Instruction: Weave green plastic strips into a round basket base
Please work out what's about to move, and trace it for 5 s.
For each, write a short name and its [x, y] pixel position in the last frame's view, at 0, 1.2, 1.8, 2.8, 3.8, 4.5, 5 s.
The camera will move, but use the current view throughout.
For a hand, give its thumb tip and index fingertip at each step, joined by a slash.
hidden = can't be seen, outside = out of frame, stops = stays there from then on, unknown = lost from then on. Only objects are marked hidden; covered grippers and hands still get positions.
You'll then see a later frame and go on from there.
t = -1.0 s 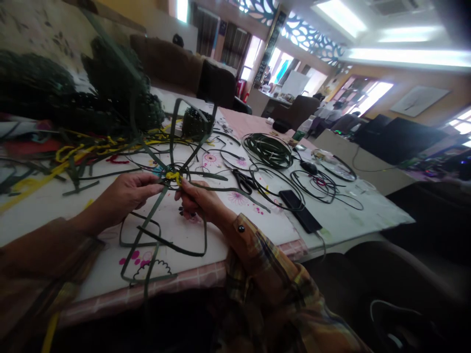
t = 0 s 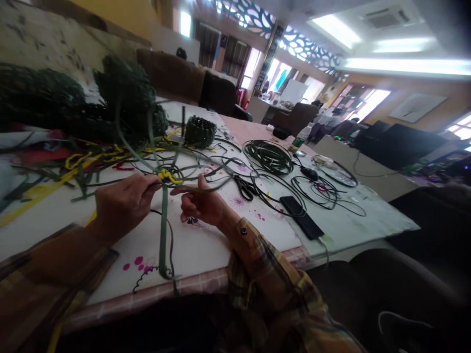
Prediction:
green strip basket base with yellow tie: [167, 177] [187, 184] [188, 183] [183, 189] [177, 187] [182, 186] [186, 190]
left hand: [160, 185]/[162, 184] [176, 199]/[170, 195] [175, 196]/[167, 200] [174, 193]/[170, 192] [172, 187]/[168, 187] [177, 192]/[174, 196] [180, 193]/[175, 201]
right hand: [187, 173]/[174, 197] [178, 184]/[194, 199] [178, 183]/[194, 198] [174, 190]/[189, 200] [174, 186]/[176, 204] [172, 192]/[178, 206] [175, 192]/[181, 200]

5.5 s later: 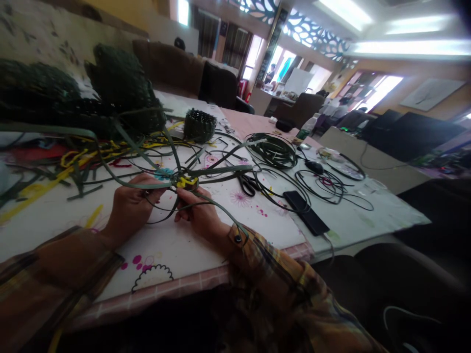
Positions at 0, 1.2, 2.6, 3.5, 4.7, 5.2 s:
left hand: [169, 186]/[162, 197] [158, 183]/[160, 187] [157, 182]/[157, 187] [159, 182]/[161, 187] [159, 183]/[156, 190] [158, 183]/[154, 186]

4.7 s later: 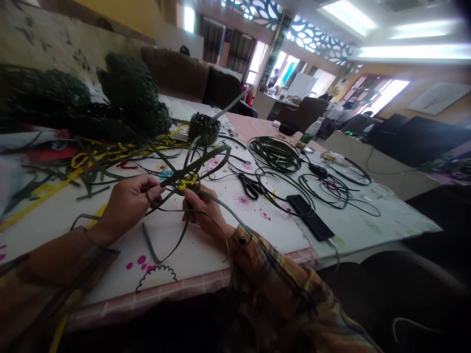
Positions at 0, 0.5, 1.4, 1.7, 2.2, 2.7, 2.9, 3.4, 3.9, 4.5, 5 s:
green strip basket base with yellow tie: [186, 183] [183, 184] [192, 180] [196, 178] [196, 179] [193, 181] [190, 183] [184, 188] [183, 186] [183, 186] [179, 181]
left hand: [164, 185]/[161, 192] [164, 185]/[159, 188] [170, 199]/[175, 201] [175, 206]/[184, 207] [174, 200]/[177, 203] [168, 186]/[169, 194] [166, 188]/[167, 195] [164, 185]/[163, 187] [165, 186]/[158, 189] [168, 185]/[161, 188] [160, 181]/[157, 183]
right hand: [180, 187]/[186, 201] [179, 188]/[185, 202] [187, 181]/[189, 192] [191, 177]/[193, 188] [190, 178]/[192, 191] [185, 181]/[190, 192] [182, 183]/[187, 193] [178, 190]/[182, 201] [178, 193]/[181, 201] [177, 190]/[181, 199] [179, 186]/[175, 201]

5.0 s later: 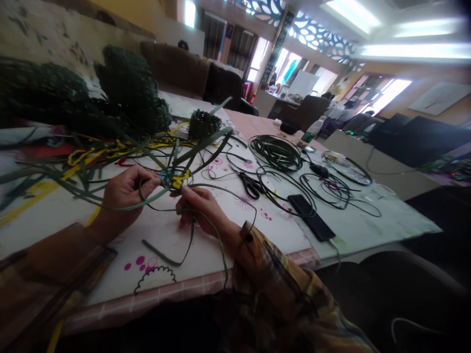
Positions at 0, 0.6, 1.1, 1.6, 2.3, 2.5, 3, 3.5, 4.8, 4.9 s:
green strip basket base with yellow tie: [179, 180] [180, 181] [188, 181] [177, 191] [172, 191] [170, 194] [168, 195] [173, 190] [169, 188] [169, 189]
left hand: [160, 179]/[156, 181] [162, 182]/[157, 184] [173, 194]/[167, 189] [184, 200]/[170, 206] unknown
right hand: [180, 185]/[175, 200] [177, 188]/[174, 200] [182, 177]/[189, 201] [168, 191]/[174, 207] [169, 199]/[178, 216] [166, 196]/[176, 217] [169, 195]/[178, 215] [173, 192]/[180, 211] [183, 177]/[175, 211] [174, 183]/[175, 212]

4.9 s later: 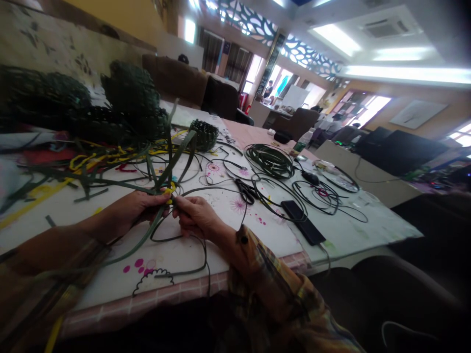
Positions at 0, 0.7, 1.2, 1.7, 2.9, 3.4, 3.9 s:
green strip basket base with yellow tie: [169, 193] [168, 197] [163, 194] [171, 202] [168, 200] [160, 192] [157, 190]
left hand: [175, 197]/[168, 207] [183, 209]/[178, 202] [177, 206]/[173, 198] [183, 217]/[180, 205] unknown
right hand: [175, 188]/[175, 215] [168, 198]/[178, 218] [178, 185]/[178, 200] [189, 179]/[185, 187] [172, 223]/[147, 218] [172, 224]/[152, 224] [168, 204]/[175, 207]

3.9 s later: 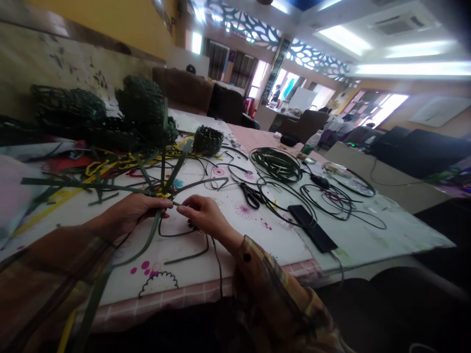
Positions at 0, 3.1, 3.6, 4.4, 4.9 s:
green strip basket base with yellow tie: [163, 194] [148, 183] [160, 187] stops
right hand: [174, 208]/[181, 211] [157, 215]/[163, 222] [185, 175]/[188, 185] [192, 172]/[186, 185] [192, 170]/[185, 184]

